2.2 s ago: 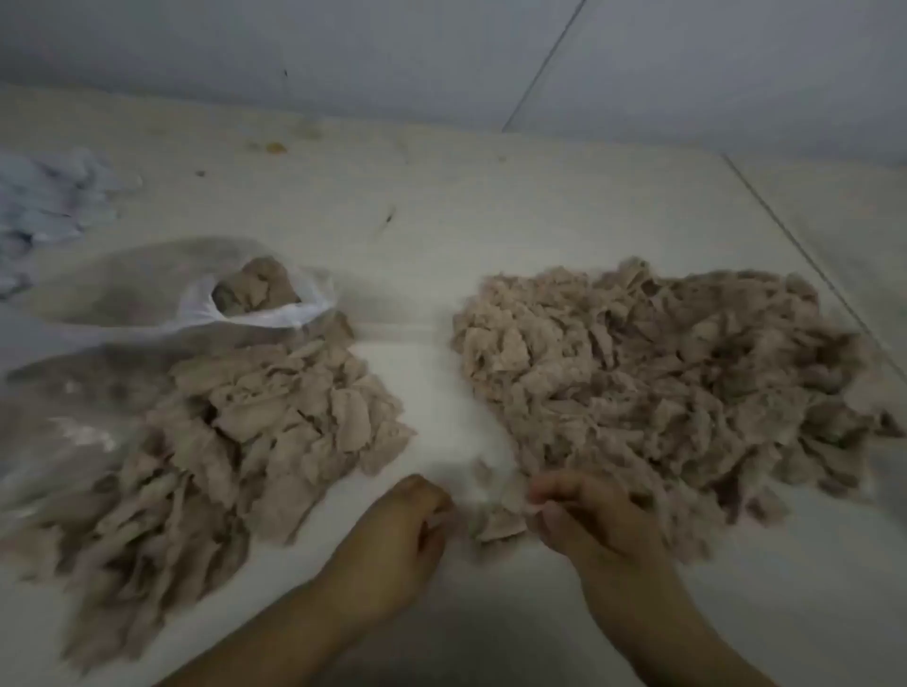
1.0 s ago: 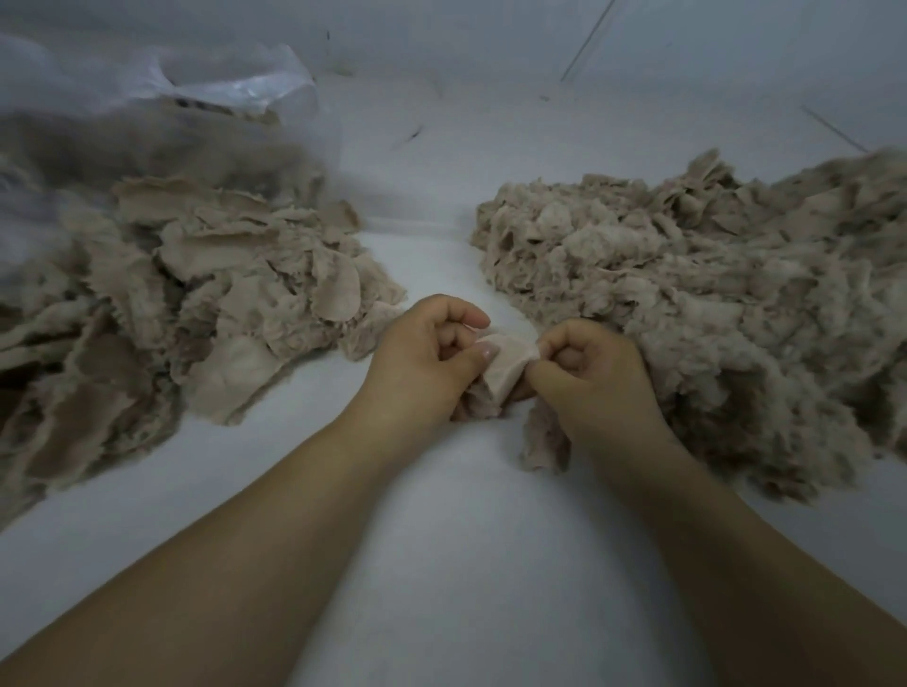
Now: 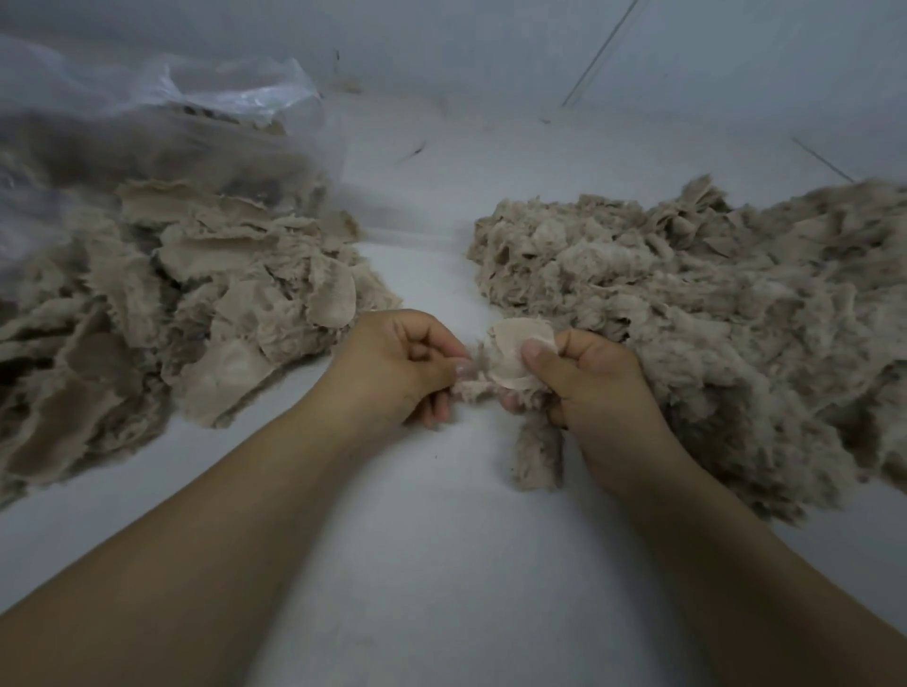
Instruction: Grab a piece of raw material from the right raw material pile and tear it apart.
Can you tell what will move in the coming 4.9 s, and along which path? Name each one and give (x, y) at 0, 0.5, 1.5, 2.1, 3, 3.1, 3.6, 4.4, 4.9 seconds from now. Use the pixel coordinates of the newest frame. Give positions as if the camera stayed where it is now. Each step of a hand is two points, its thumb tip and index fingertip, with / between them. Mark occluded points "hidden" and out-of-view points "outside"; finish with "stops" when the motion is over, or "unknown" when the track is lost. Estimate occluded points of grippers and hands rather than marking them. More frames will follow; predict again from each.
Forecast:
beige furry fabric scrap: (516, 354) (522, 355) (521, 343) (397, 298) hidden hidden hidden hidden hidden
beige furry fabric scrap: hidden hidden hidden (517, 402) (466, 358) (463, 359) (480, 348) (507, 365) (482, 372)
left hand: (467, 363)/(461, 366) (503, 367)/(485, 400) (522, 348)/(484, 380) (532, 401)/(531, 386) (473, 359)/(469, 341) (472, 355)/(455, 327) (483, 335)/(473, 329) (490, 380)/(462, 419) (457, 322)/(457, 342)
right hand: (522, 344)/(516, 359) (522, 339)/(518, 357) (521, 330)/(531, 359) (543, 318)/(530, 351) (528, 333)/(518, 356) (527, 335)/(515, 358) (494, 350)/(494, 356) (523, 340)/(522, 360) (508, 355)/(513, 378)

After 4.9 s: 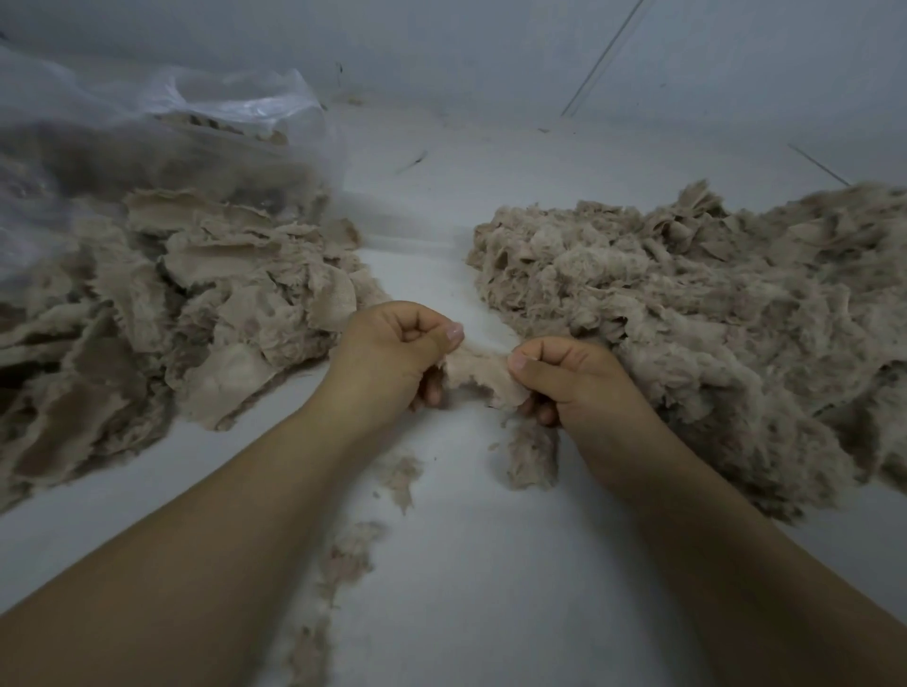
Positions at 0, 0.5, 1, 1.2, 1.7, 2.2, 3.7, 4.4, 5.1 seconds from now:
beige furry fabric scrap: (482, 374) (504, 385) (339, 241) (339, 241) (339, 241) (339, 241) hidden hidden hidden
beige furry fabric scrap: (507, 393) (507, 393) (507, 393) (497, 383) (481, 344) (543, 319) (319, 284) stops
beige furry fabric scrap: (530, 453) (530, 453) (530, 453) (530, 453) (494, 424) (501, 415) (495, 447) (483, 380) (498, 360)
left hand: (457, 325)/(457, 345) (511, 369)/(480, 394) (505, 385)/(499, 359) (493, 384)/(486, 381) (476, 348)/(481, 338) (521, 398)/(493, 378) (529, 387)/(489, 390) (496, 341)/(493, 358) (490, 349)/(488, 350)
right hand: (508, 357)/(512, 380) (505, 352)/(515, 374) (552, 310)/(541, 360) (545, 315)/(533, 361) (508, 343)/(508, 361) (520, 324)/(502, 344) (526, 329)/(508, 354) (503, 351)/(508, 363) (506, 350)/(511, 362)

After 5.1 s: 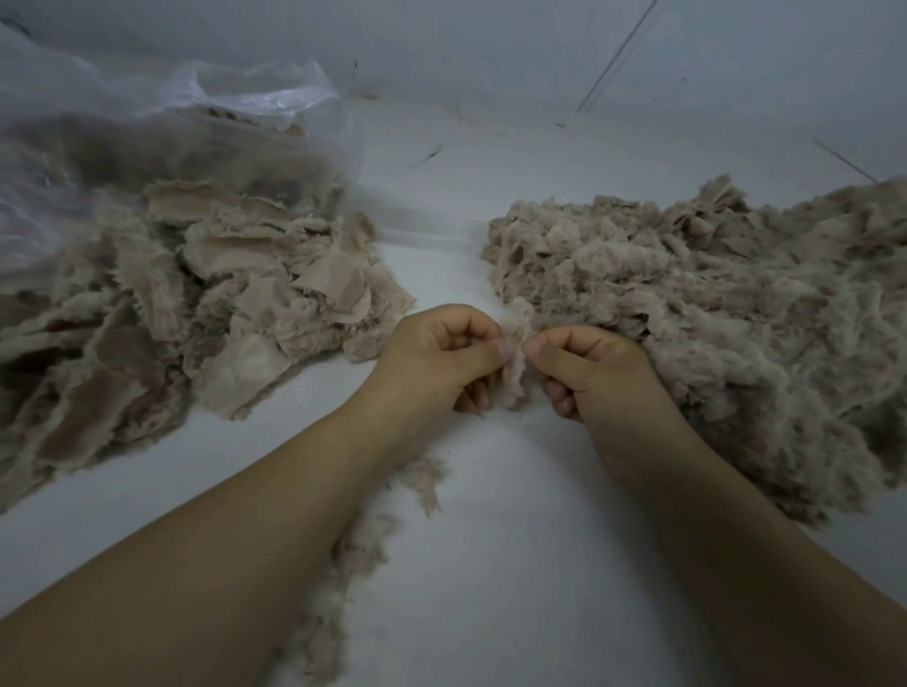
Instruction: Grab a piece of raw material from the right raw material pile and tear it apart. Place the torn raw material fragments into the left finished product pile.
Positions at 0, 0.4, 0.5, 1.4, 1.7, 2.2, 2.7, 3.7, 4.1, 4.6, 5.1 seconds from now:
beige furry fabric scrap: (514, 354) (510, 359) (516, 359) (503, 362) (508, 316) (513, 333) (523, 338) (516, 351) (349, 265) (329, 266) (329, 266)
left hand: (506, 343)/(503, 344) (494, 339)/(500, 339) (511, 328)/(510, 344) (494, 332)/(488, 336) (496, 332)/(489, 323) (524, 356)/(504, 346) (497, 317)/(497, 365) (480, 321)/(486, 344) (360, 265)/(379, 274) (509, 332)/(505, 297) (555, 326)/(548, 295)
right hand: (521, 344)/(527, 356) (519, 350)/(525, 363) (514, 349)/(522, 365) (514, 351)/(514, 359) (528, 315)/(509, 358) (513, 346)/(545, 372) (525, 336)/(535, 369) (525, 349)/(543, 376) (536, 345)/(533, 365) (540, 342)/(540, 351) (558, 328)/(564, 341)

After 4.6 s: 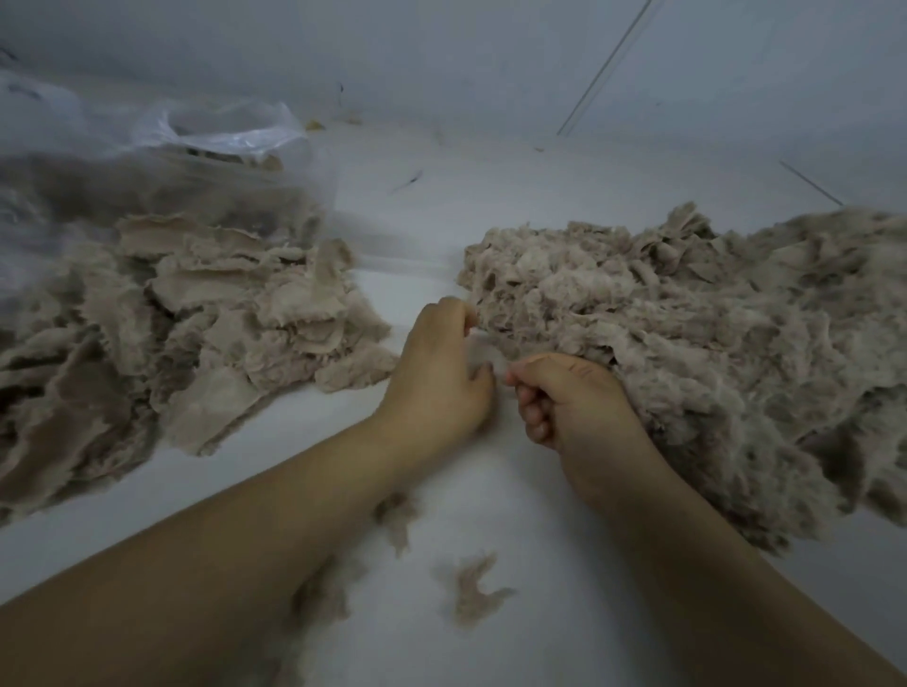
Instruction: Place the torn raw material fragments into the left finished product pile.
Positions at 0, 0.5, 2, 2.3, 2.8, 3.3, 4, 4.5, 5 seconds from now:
beige furry fabric scrap: hidden hidden (477, 385) (483, 375) (469, 364) (497, 385) (474, 367) (501, 372) (496, 369)
left hand: (480, 361)/(474, 326) (527, 352)/(520, 321) (466, 368)/(474, 347) (465, 354)/(458, 341) (452, 342)/(446, 326) (474, 349)/(463, 316) (442, 330)/(440, 350) (498, 357)/(491, 350) (471, 341)/(462, 384)
right hand: (508, 370)/(506, 382) (526, 357)/(529, 371) (490, 373)/(477, 352) (488, 383)/(492, 379) (491, 370)/(487, 379) (508, 354)/(504, 397) (499, 372)/(499, 400) (511, 359)/(523, 411) (500, 367)/(491, 378)

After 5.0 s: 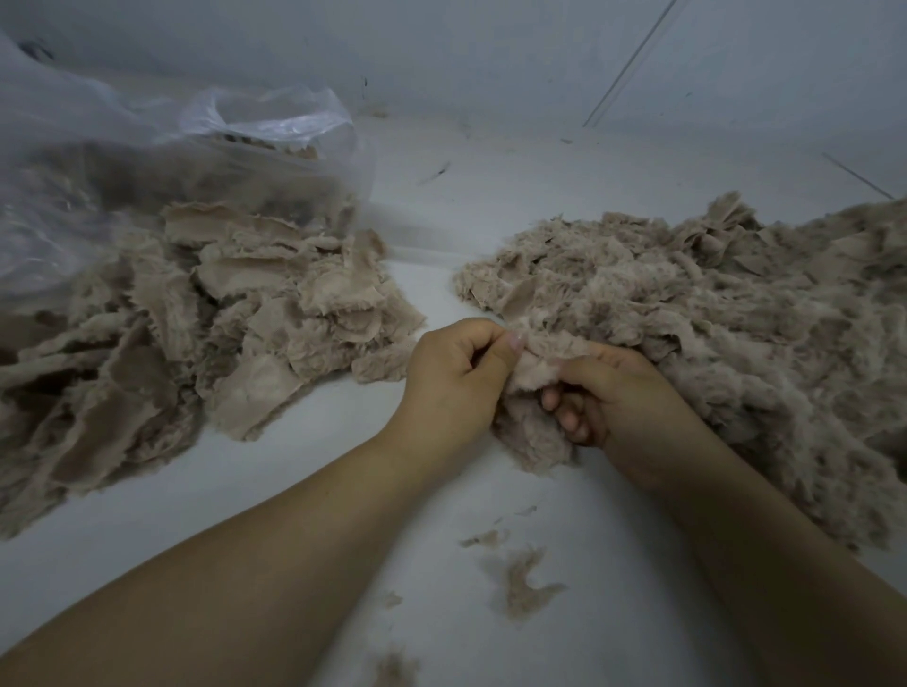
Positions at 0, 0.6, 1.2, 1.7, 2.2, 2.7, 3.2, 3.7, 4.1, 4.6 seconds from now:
beige furry fabric scrap: (541, 360) (546, 359) (551, 374) (521, 344) hidden hidden hidden hidden hidden hidden
beige furry fabric scrap: hidden hidden hidden hidden (504, 369) (496, 339) (533, 369) (529, 363) (531, 379) (526, 370)
left hand: (516, 331)/(507, 374) (512, 328)/(483, 380) (530, 347)/(522, 371) (502, 320)/(495, 356) (476, 374)/(487, 347) (471, 309)/(474, 315) (519, 339)/(520, 335) (524, 330)/(504, 373) (513, 374)/(523, 368) (494, 313)/(497, 351)
right hand: (543, 358)/(536, 369) (528, 362)/(534, 378) (518, 393)/(528, 394) (528, 366)/(539, 388) (536, 363)/(515, 355) (524, 370)/(517, 352) (524, 372)/(547, 400) (520, 381)/(519, 389) (544, 375)/(566, 384) (543, 361)/(554, 381)

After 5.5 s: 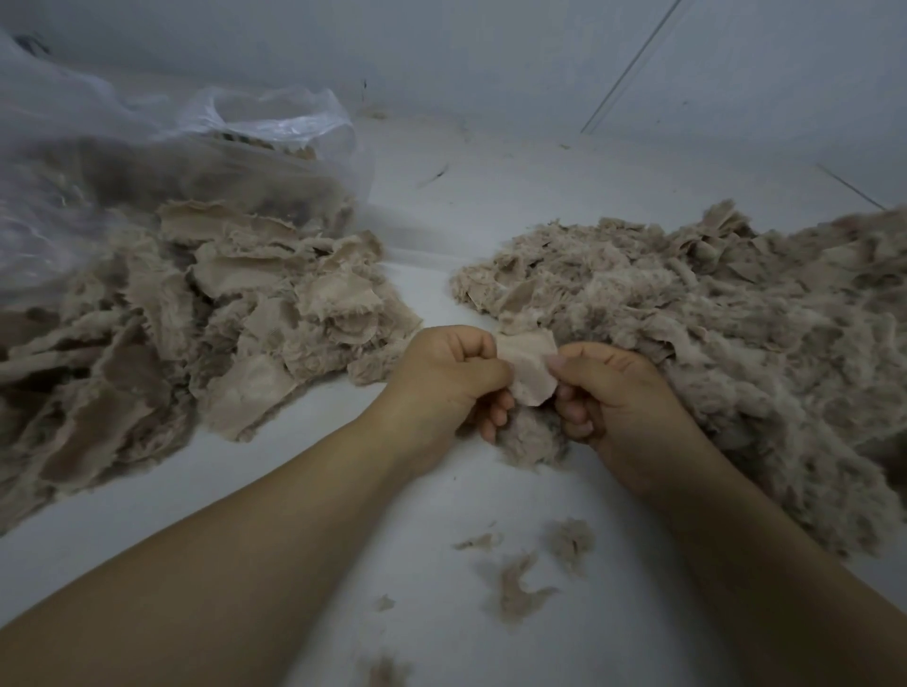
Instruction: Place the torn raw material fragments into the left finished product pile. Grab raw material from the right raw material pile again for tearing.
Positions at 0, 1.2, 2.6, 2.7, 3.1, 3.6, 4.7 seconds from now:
beige furry fabric scrap: hidden hidden (518, 322) (522, 329) (535, 343) (527, 373) (543, 392)
left hand: (509, 374)/(495, 384) (527, 357)/(505, 377) (503, 351)/(499, 348) (515, 358)/(507, 334) (530, 369)/(530, 365) (536, 375)/(544, 372) (533, 361)/(510, 394)
right hand: (541, 357)/(544, 377) (546, 355)/(546, 374) (540, 360)/(523, 351) (537, 362)/(524, 354) (548, 334)/(530, 379) (552, 323)/(539, 379) (547, 347)/(543, 377)

